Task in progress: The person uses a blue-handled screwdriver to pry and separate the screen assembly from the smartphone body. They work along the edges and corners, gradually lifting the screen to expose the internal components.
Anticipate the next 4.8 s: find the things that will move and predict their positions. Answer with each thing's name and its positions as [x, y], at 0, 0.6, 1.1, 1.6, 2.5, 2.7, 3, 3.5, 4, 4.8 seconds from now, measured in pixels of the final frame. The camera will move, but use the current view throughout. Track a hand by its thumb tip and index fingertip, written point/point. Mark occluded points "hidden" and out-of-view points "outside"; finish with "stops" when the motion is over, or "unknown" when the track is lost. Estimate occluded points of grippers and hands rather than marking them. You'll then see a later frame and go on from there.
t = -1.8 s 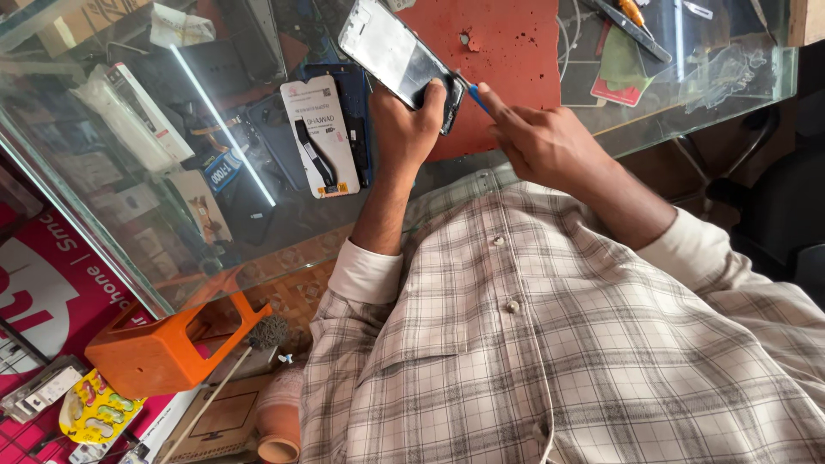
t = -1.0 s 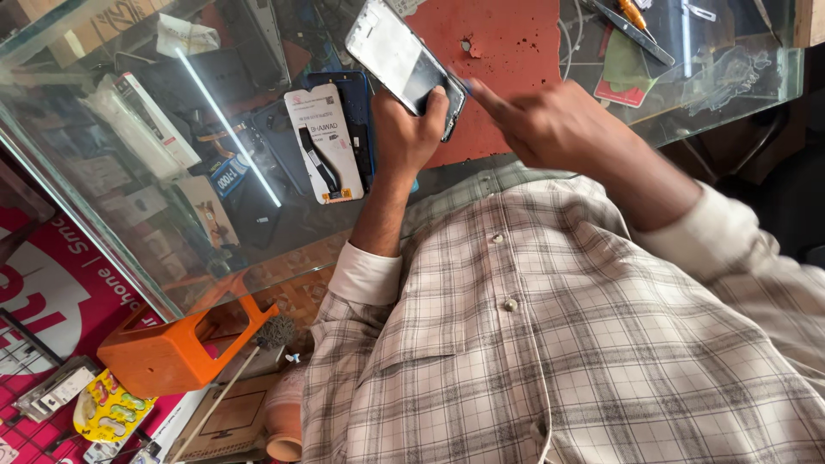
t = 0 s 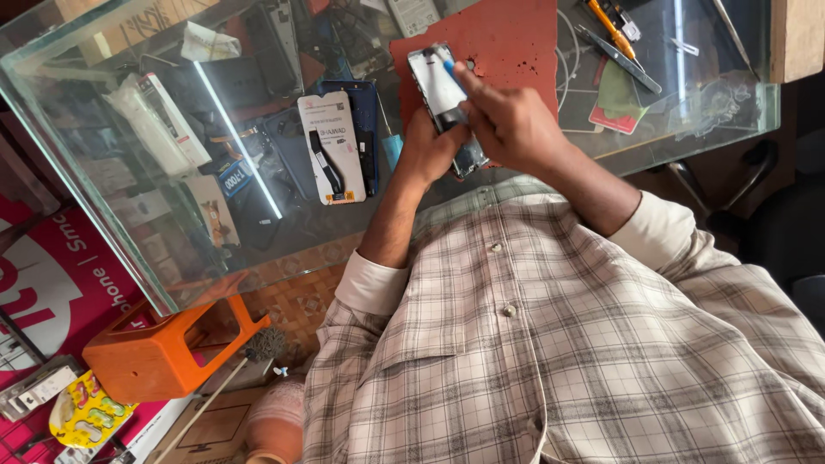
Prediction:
blue-handled pry tool: [456, 76] [480, 79] [485, 92] [505, 164] [510, 161] [512, 153] [508, 163] [496, 122] [514, 138] [462, 57]
left hand: [470, 129]/[471, 125] [465, 131]/[472, 128] [466, 129]/[467, 127] [464, 128]/[460, 113] [477, 134]/[470, 133] [478, 134]/[471, 130] [479, 133]/[472, 132] [468, 121]/[463, 104] [467, 117]/[471, 105] [464, 124]/[460, 96]
right hand: [467, 110]/[458, 68] [492, 111]/[479, 70] [504, 124]/[493, 89] [528, 189]/[517, 150] [520, 189]/[516, 149] [519, 186]/[517, 146] [516, 196]/[511, 152] [510, 158]/[504, 112] [531, 165]/[512, 124] [475, 96]/[463, 52]

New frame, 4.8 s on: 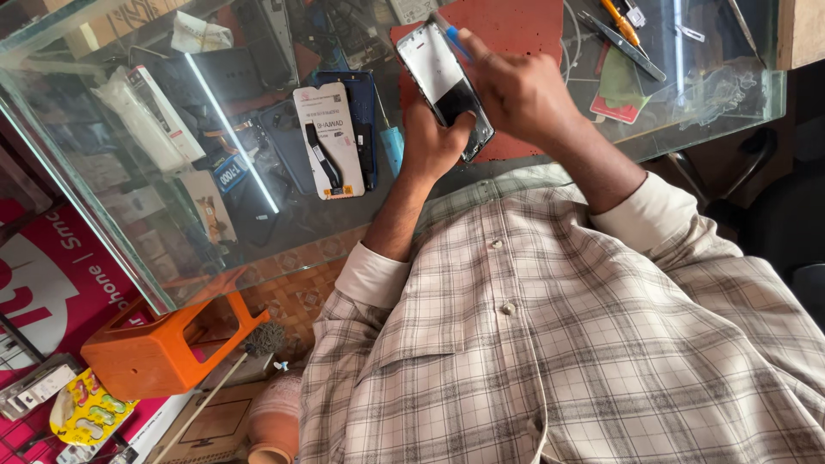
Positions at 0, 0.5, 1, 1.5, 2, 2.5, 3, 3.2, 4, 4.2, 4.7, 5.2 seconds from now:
opened smartphone body: [445, 90] [444, 85] [503, 96] [460, 94] [444, 126] [454, 125] [453, 121] [452, 119] [444, 104] [446, 117] [449, 126] [447, 126]
blue-handled pry tool: [460, 44] [593, 100] [533, 41] [531, 8] [482, 75] [472, 87] [488, 103] [499, 140] [488, 198] [566, 73] [567, 86] [567, 86]
metal tweezers: [628, 49] [628, 49] [628, 49] [628, 49] [628, 49] [628, 49] [628, 49] [628, 49] [628, 49] [628, 49] [613, 44] [603, 31]
left hand: [462, 113]/[458, 85] [465, 111]/[462, 99] [469, 126]/[478, 74] [415, 100]/[395, 81] [435, 81]/[425, 74] [443, 75]/[436, 68] [441, 73]/[436, 69] [440, 72]/[433, 67] [423, 65]/[416, 55] [428, 70]/[421, 63] [437, 78]/[429, 71] [436, 80]/[431, 73]
right hand: [474, 85]/[461, 38] [591, 129]/[595, 85] [542, 77]/[547, 40] [542, 47]/[537, 30] [494, 98]/[482, 58] [492, 107]/[479, 68] [510, 135]/[494, 101] [513, 153]/[498, 118] [522, 209]/[514, 187] [568, 117]/[569, 71] [630, 49]/[636, 28] [630, 45]/[626, 34]

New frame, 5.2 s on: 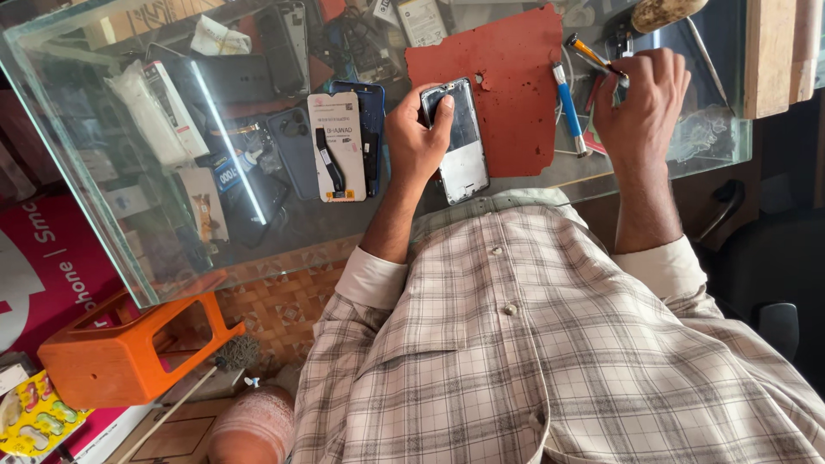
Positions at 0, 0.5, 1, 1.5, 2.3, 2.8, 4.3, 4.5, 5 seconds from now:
blue-handled pry tool: [569, 110] [569, 110] [569, 110] [569, 110] [569, 110] [569, 110] [524, 101] [531, 95] [499, 96]
metal tweezers: [602, 68] [578, 76] [592, 71] stops
worn wooden-handled tool: [665, 10] [665, 10] [689, 18] [740, 49] [744, 22] [753, 2] [729, 20] [729, 20] hidden
right hand: [623, 84]/[621, 74] [584, 88]/[585, 79] [722, 17]/outside [750, 27]/[787, 2] [774, 16]/outside [747, 14]/outside [518, 126]/[523, 96] [510, 100]/[515, 86] [475, 97]/[477, 82]

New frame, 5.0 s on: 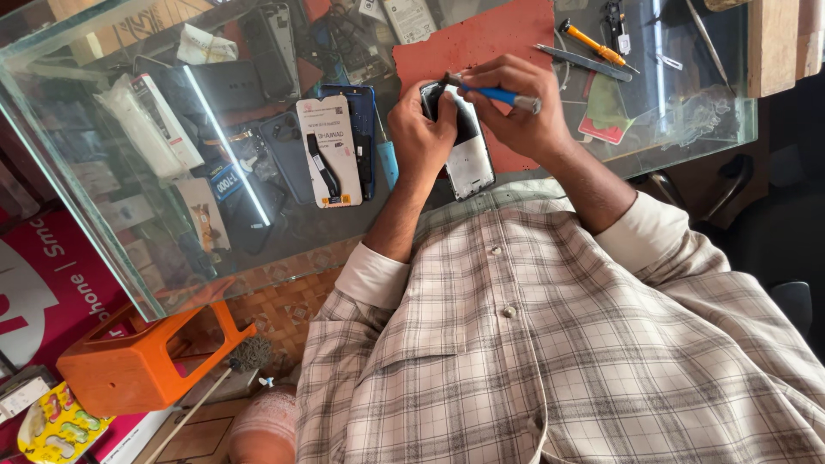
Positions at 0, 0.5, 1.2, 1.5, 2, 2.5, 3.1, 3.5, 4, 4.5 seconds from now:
opened smartphone body: [460, 139] [460, 137] [457, 130] [447, 106] [450, 105] [454, 102] [442, 98] [449, 108] stops
blue-handled pry tool: [495, 94] [522, 107] [542, 192] [531, 168] [510, 199] [523, 172] [531, 144] [474, 51] [473, 49] [556, 135]
left hand: [448, 92]/[446, 86] [449, 91]/[443, 84] [445, 85]/[440, 79] [425, 80]/[419, 68] [428, 84]/[421, 72] [435, 84]/[428, 69] [420, 63]/[417, 60] [426, 63]/[421, 56] [427, 64]/[422, 53] [427, 67]/[424, 60]
right hand: [471, 95]/[472, 80] [494, 113]/[499, 106] [521, 200]/[518, 190] [518, 165]/[513, 152] [495, 200]/[486, 186] [504, 166]/[501, 157] [506, 138]/[509, 129] [444, 59]/[446, 44] [448, 60]/[446, 51] [529, 137]/[528, 129]

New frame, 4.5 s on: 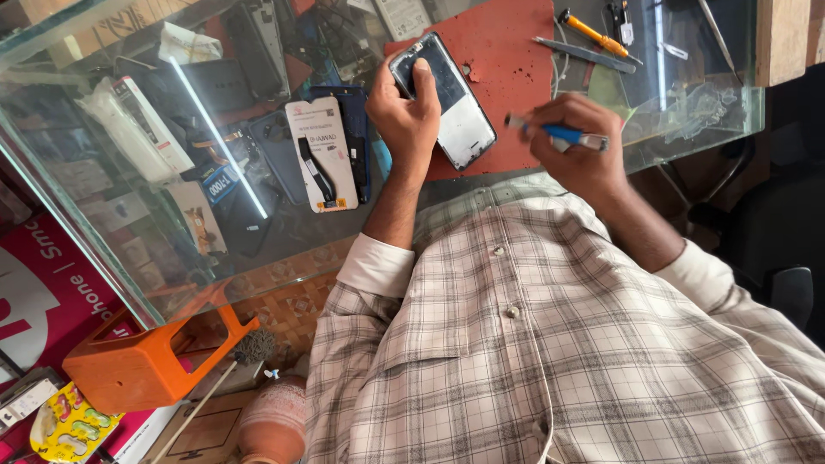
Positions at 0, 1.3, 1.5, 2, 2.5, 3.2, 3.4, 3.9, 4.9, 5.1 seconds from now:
opened smartphone body: [442, 102] [422, 82] [448, 106] [463, 113] [464, 109] [453, 97] [438, 93] [438, 93] [446, 86] [448, 81]
blue-handled pry tool: [559, 133] [557, 141] [551, 116] [519, 72] [526, 120] [544, 186] [531, 170] [520, 155] [509, 98] [492, 27]
left hand: [421, 62]/[417, 54] [389, 103]/[372, 102] [431, 143]/[386, 122] [469, 144]/[449, 142] [468, 141]/[448, 138] [466, 131]/[440, 141] [460, 128]/[439, 130] [461, 126]/[440, 129] [461, 115]/[437, 120] [461, 115]/[439, 116]
right hand: [530, 134]/[529, 126] [532, 133]/[532, 116] [523, 112]/[531, 98] [500, 69]/[500, 53] [502, 121]/[509, 117] [518, 187]/[516, 178] [512, 164]/[509, 153] [502, 161]/[495, 151] [486, 92]/[494, 88] [480, 52]/[482, 44]

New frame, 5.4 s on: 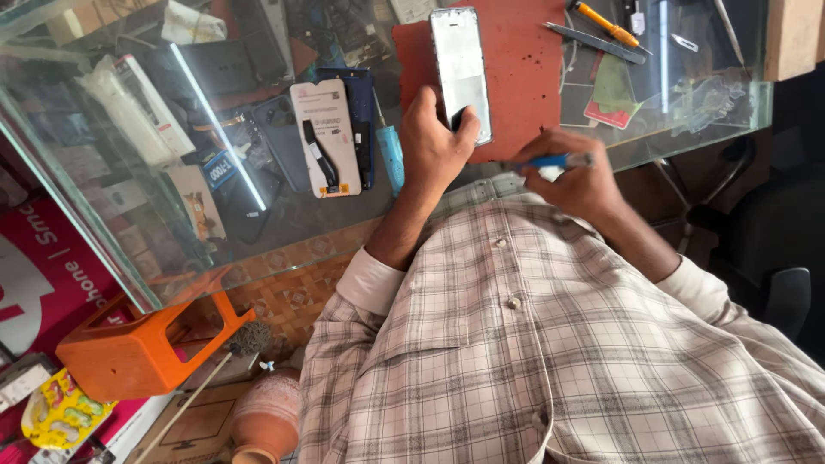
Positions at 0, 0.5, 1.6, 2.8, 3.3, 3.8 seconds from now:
opened smartphone body: [460, 77] [481, 143] [487, 154] [442, 127] [435, 110] [432, 115]
blue-handled pry tool: [549, 161] [676, 11] [679, 1] stops
metal tweezers: [599, 45] [599, 45] [599, 45] [599, 45] [599, 45] [547, 32]
left hand: [469, 108]/[443, 115] [464, 131]/[462, 130] [470, 150]/[473, 139] [401, 101]/[421, 114] [411, 75]/[402, 53] [349, 127]/[285, 116]
right hand: [531, 161]/[529, 152] [658, 33]/[681, 2] [507, 141]/[509, 122] [494, 147]/[486, 121] [514, 111]/[541, 52] [584, 54]/[580, 29]

